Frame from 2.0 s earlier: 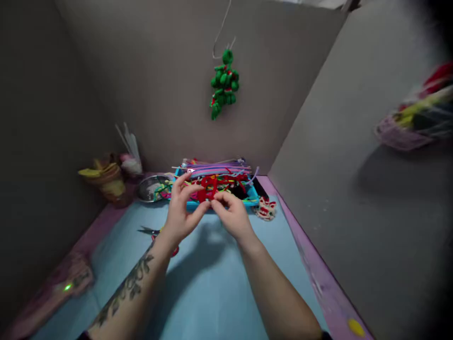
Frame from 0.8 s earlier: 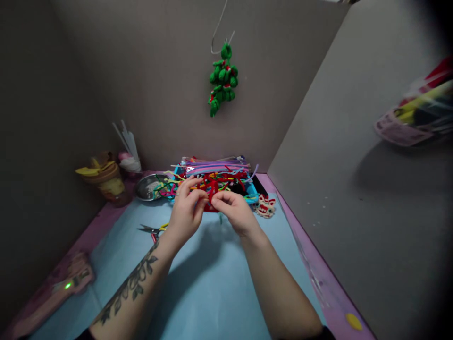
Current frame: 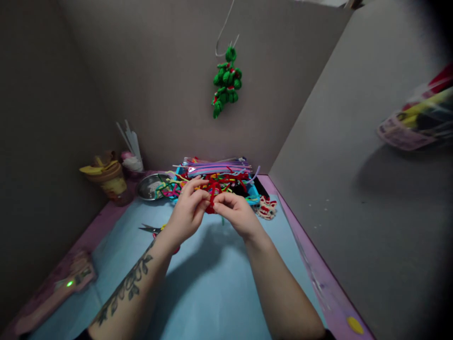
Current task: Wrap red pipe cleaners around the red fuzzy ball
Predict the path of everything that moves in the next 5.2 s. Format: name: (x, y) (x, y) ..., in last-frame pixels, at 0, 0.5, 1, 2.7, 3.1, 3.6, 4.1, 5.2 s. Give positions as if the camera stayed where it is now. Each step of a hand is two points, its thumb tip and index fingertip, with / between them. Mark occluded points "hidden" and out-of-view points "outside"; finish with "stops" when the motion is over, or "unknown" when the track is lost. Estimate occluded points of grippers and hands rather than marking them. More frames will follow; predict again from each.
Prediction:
red fuzzy pipe cleaner ball: (212, 199) (212, 200) (213, 198) (211, 196) (210, 189) (204, 194) (211, 193) (210, 199)
right hand: (212, 205)/(214, 209) (210, 206)/(215, 211) (213, 205)/(215, 211) (210, 202)/(211, 212) (208, 204)/(210, 207) (213, 201)/(209, 202) (208, 203)/(211, 209) (209, 206)/(209, 209)

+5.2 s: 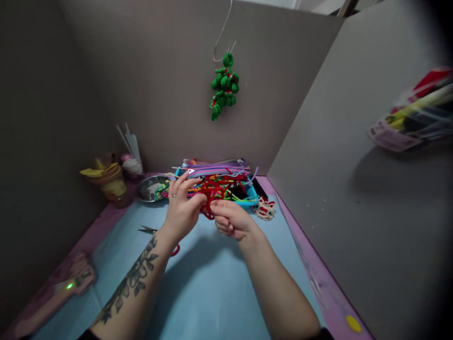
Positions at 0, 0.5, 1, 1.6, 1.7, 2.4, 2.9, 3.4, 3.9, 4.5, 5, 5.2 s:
red fuzzy pipe cleaner ball: (209, 200) (211, 202) (208, 193) (209, 197) (210, 197) (209, 197) (208, 200) (207, 216) (209, 214) (211, 198) (210, 201) (210, 203)
left hand: (199, 199)/(205, 202) (200, 200)/(206, 204) (204, 200)/(206, 204) (202, 199)/(205, 201) (203, 200)/(206, 203) (203, 200)/(205, 200) (203, 196)/(205, 198) (204, 202)/(205, 206) (204, 201)/(205, 205) (210, 200)/(210, 201) (208, 203)/(209, 207) (210, 205)/(210, 210)
right hand: (208, 206)/(209, 210) (207, 210)/(206, 215) (214, 203)/(209, 208) (212, 206)/(210, 210) (213, 205)/(211, 212) (210, 203)/(208, 210) (212, 200)/(210, 202) (214, 202)/(209, 207) (214, 203)/(210, 209) (221, 196)/(217, 195) (216, 201)/(212, 200) (217, 200)/(214, 204)

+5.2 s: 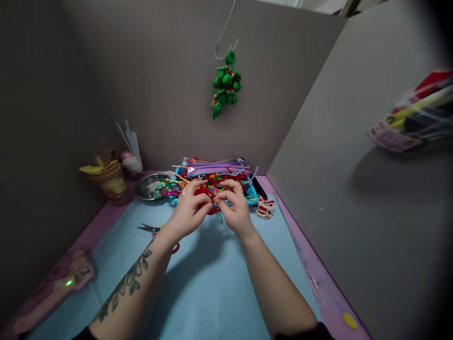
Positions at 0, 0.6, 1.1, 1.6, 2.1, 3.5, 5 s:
red fuzzy pipe cleaner ball: (211, 201) (211, 204) (213, 206) (213, 209) (210, 202) (215, 185) (209, 201)
left hand: (210, 203)/(210, 209) (211, 204)/(209, 212) (212, 205)/(210, 213) (211, 209)/(208, 216) (208, 202)/(206, 209) (202, 189)/(205, 188) (204, 198)/(205, 202)
right hand: (217, 199)/(215, 202) (217, 201)/(215, 201) (218, 198)/(214, 201) (217, 199)/(215, 205) (213, 198)/(213, 202) (224, 187)/(223, 185) (214, 198)/(214, 193)

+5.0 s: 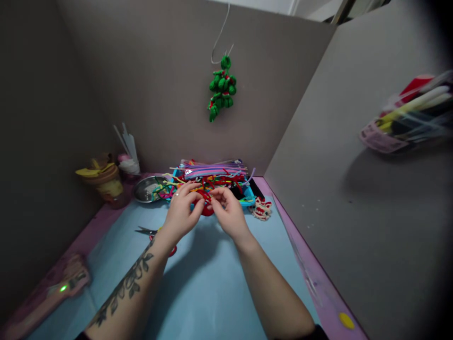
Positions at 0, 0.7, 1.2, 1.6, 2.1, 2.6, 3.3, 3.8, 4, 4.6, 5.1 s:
red fuzzy pipe cleaner ball: (207, 203) (205, 210) (205, 212) (205, 210) (216, 195) (201, 195) (206, 193) (209, 188) (206, 188) (209, 194) (209, 194)
left hand: (202, 200)/(203, 204) (203, 200)/(203, 204) (202, 200)/(202, 206) (203, 200)/(204, 204) (208, 195)/(203, 189) (195, 189)/(187, 179) (193, 187)/(183, 179) (205, 193)/(197, 178) (202, 191)/(197, 179) (207, 196)/(203, 183) (207, 196)/(205, 184)
right hand: (211, 199)/(211, 195) (212, 203)/(208, 201) (211, 201)/(207, 206) (209, 203)/(205, 206) (227, 190)/(226, 190) (205, 203)/(206, 195) (217, 191)/(215, 198) (213, 194)/(210, 198) (222, 191)/(220, 191) (220, 197)/(216, 196) (217, 199)/(213, 198)

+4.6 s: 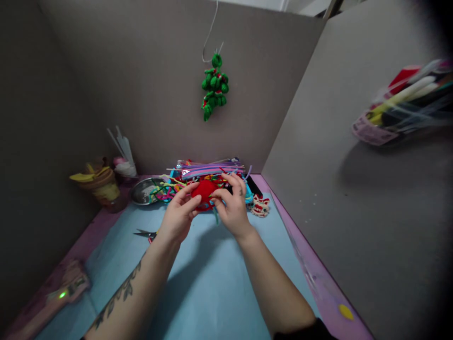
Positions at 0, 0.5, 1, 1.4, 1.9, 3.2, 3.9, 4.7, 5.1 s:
red fuzzy pipe cleaner ball: (205, 194) (204, 194) (200, 189) (208, 188) (207, 193) (203, 195) (199, 195) (198, 201) (201, 199)
left hand: (202, 196)/(198, 184) (202, 196)/(200, 184) (198, 192)/(189, 179) (207, 198)/(199, 184) (203, 202)/(207, 199) (204, 200)/(201, 185) (191, 200)/(195, 180) (189, 204)/(194, 184) (188, 185)/(197, 189)
right hand: (215, 197)/(212, 196) (213, 199)/(209, 198) (209, 199)/(205, 195) (219, 194)/(215, 192) (211, 200)/(205, 199) (215, 195)/(212, 199) (214, 196)/(211, 197) (208, 200)/(209, 207) (210, 193)/(209, 192)

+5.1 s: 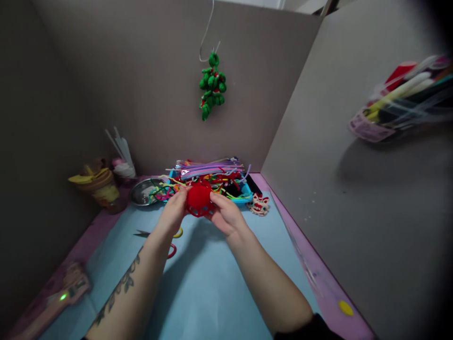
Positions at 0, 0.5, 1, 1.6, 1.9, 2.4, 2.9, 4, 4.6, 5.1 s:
red fuzzy pipe cleaner ball: (200, 199) (205, 189) (201, 192) (203, 193) (205, 194) (205, 192) stops
left hand: (186, 185)/(196, 189) (199, 194)/(191, 180) (199, 194)/(193, 186) (197, 196)/(194, 187) (197, 197)/(195, 188) (195, 194)/(192, 186) (201, 198)/(194, 188) (195, 193)/(187, 191) (203, 197)/(195, 194) (206, 198)/(192, 184)
right hand: (208, 193)/(208, 192) (213, 190)/(215, 191) (212, 191)/(213, 193) (215, 192)/(213, 192) (216, 191)/(214, 195) (215, 190)/(213, 197) (211, 193)/(208, 199) (216, 193)/(212, 192) (207, 193)/(210, 201) (207, 197)/(208, 204)

